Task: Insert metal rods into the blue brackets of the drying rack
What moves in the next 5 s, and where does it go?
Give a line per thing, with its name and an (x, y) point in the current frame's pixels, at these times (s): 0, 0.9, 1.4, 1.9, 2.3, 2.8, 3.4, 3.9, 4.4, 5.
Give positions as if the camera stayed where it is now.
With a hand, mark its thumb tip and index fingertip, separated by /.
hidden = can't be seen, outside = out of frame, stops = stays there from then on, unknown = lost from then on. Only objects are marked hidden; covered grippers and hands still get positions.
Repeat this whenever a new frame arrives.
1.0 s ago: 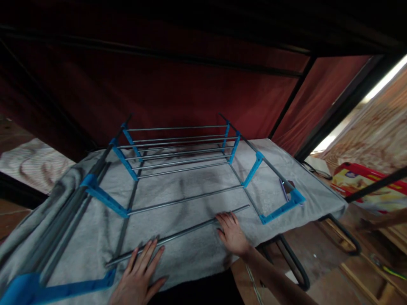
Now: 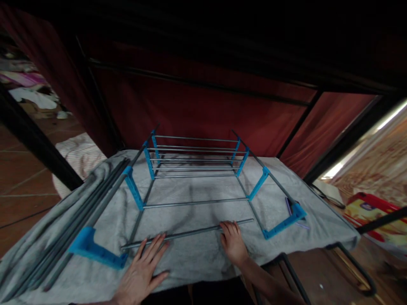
gray metal rod: (194, 231) (195, 234) (201, 229) (201, 224) (204, 223) (201, 226) (205, 220) (200, 204) (181, 179) (209, 196)
left hand: (167, 272)/(170, 245) (148, 254)/(164, 239) (154, 242)/(164, 236) (162, 232)/(168, 225) (168, 233)/(168, 236) (176, 227)/(174, 228) (197, 220)/(195, 220) (196, 203)/(195, 202) (181, 178)/(181, 171) (225, 192)/(227, 186)
right hand: (224, 236)/(219, 225) (235, 231)/(231, 226) (256, 222)/(264, 216) (249, 217)/(251, 220) (251, 218)/(252, 220) (244, 220)/(244, 219) (229, 221)/(227, 224) (215, 257)/(212, 239) (225, 235)/(220, 226) (231, 224)/(227, 223)

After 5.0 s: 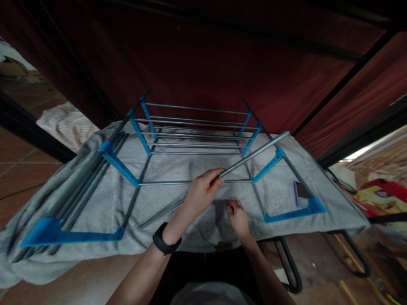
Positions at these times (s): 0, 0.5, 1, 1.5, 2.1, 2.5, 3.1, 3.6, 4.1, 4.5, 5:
gray metal rod: (205, 182) (218, 201) (210, 200) (201, 204) (202, 204) (204, 204) (203, 203) (200, 201) stops
left hand: (225, 179)/(227, 172) (237, 201)/(243, 195) (226, 209)/(238, 200) (209, 207)/(215, 203) (153, 209)/(151, 198) (150, 204)/(147, 201) (146, 205)/(144, 205) (147, 205)/(146, 204) (149, 204)/(148, 204) stops
right hand: (230, 206)/(226, 204) (228, 209)/(227, 210) (242, 210)/(240, 205) (244, 202)/(242, 202) (246, 202)/(244, 201) (244, 203)/(243, 201) (248, 202)/(247, 201) (242, 199)/(244, 203) (241, 197)/(242, 202) (242, 198)/(243, 203) (243, 200)/(243, 202)

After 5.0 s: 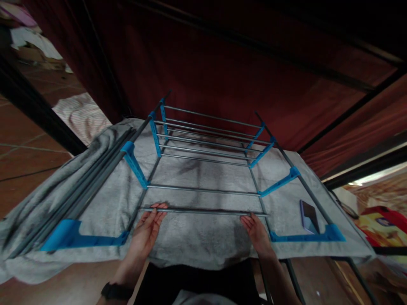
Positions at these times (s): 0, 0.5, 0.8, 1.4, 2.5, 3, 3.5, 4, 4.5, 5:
left hand: (158, 211)/(158, 206) (158, 210)/(157, 208) (158, 211)/(157, 208) (176, 216)/(175, 214) (165, 216)/(164, 215) (165, 215)/(162, 220) (168, 215)/(165, 218) (167, 216)/(165, 215) (164, 217)/(167, 214) (166, 219)/(166, 217)
right hand: (252, 215)/(250, 217) (250, 215)/(249, 217) (251, 216)/(249, 218) (247, 217)/(245, 216) (260, 220)/(259, 218) unknown

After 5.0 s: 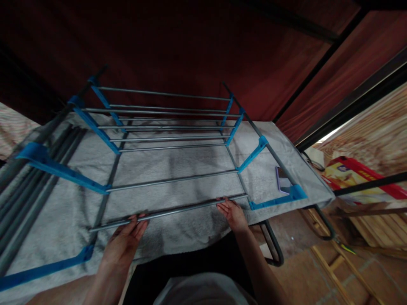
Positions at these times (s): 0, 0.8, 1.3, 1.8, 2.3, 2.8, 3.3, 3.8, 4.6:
gray metal rod: (183, 208) (181, 218) (182, 222) (184, 222) (184, 224) (185, 222) (191, 221) (187, 223) (143, 186)
left hand: (137, 221)/(135, 219) (134, 229)/(132, 227) (135, 233)/(132, 231) (137, 233)/(132, 232) (135, 233)/(133, 233) (139, 231)/(137, 233) (140, 235)/(139, 236) (140, 236)/(139, 238) (173, 200)/(182, 193)
right hand: (226, 199)/(224, 199) (226, 209)/(227, 209) (228, 212)/(228, 212) (230, 215)/(229, 214) (232, 222)/(231, 215) unknown

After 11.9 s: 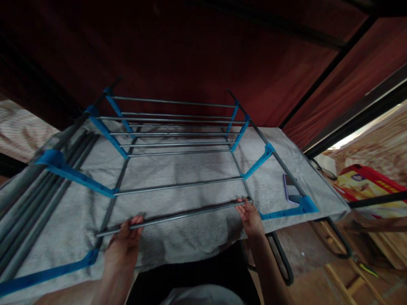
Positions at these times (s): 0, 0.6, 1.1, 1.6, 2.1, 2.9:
gray metal rod: (188, 214) (191, 212) (189, 205) (189, 204) (190, 205) (191, 219)
left hand: (135, 225)/(132, 222) (158, 221)/(157, 218) (154, 219)/(154, 216) (154, 216)/(154, 214) (155, 218)/(155, 215) (155, 225)/(153, 226)
right hand: (247, 202)/(246, 201) (233, 205)/(233, 203) (232, 197)/(231, 198) (230, 195)/(231, 197) (241, 234)/(243, 238) unknown

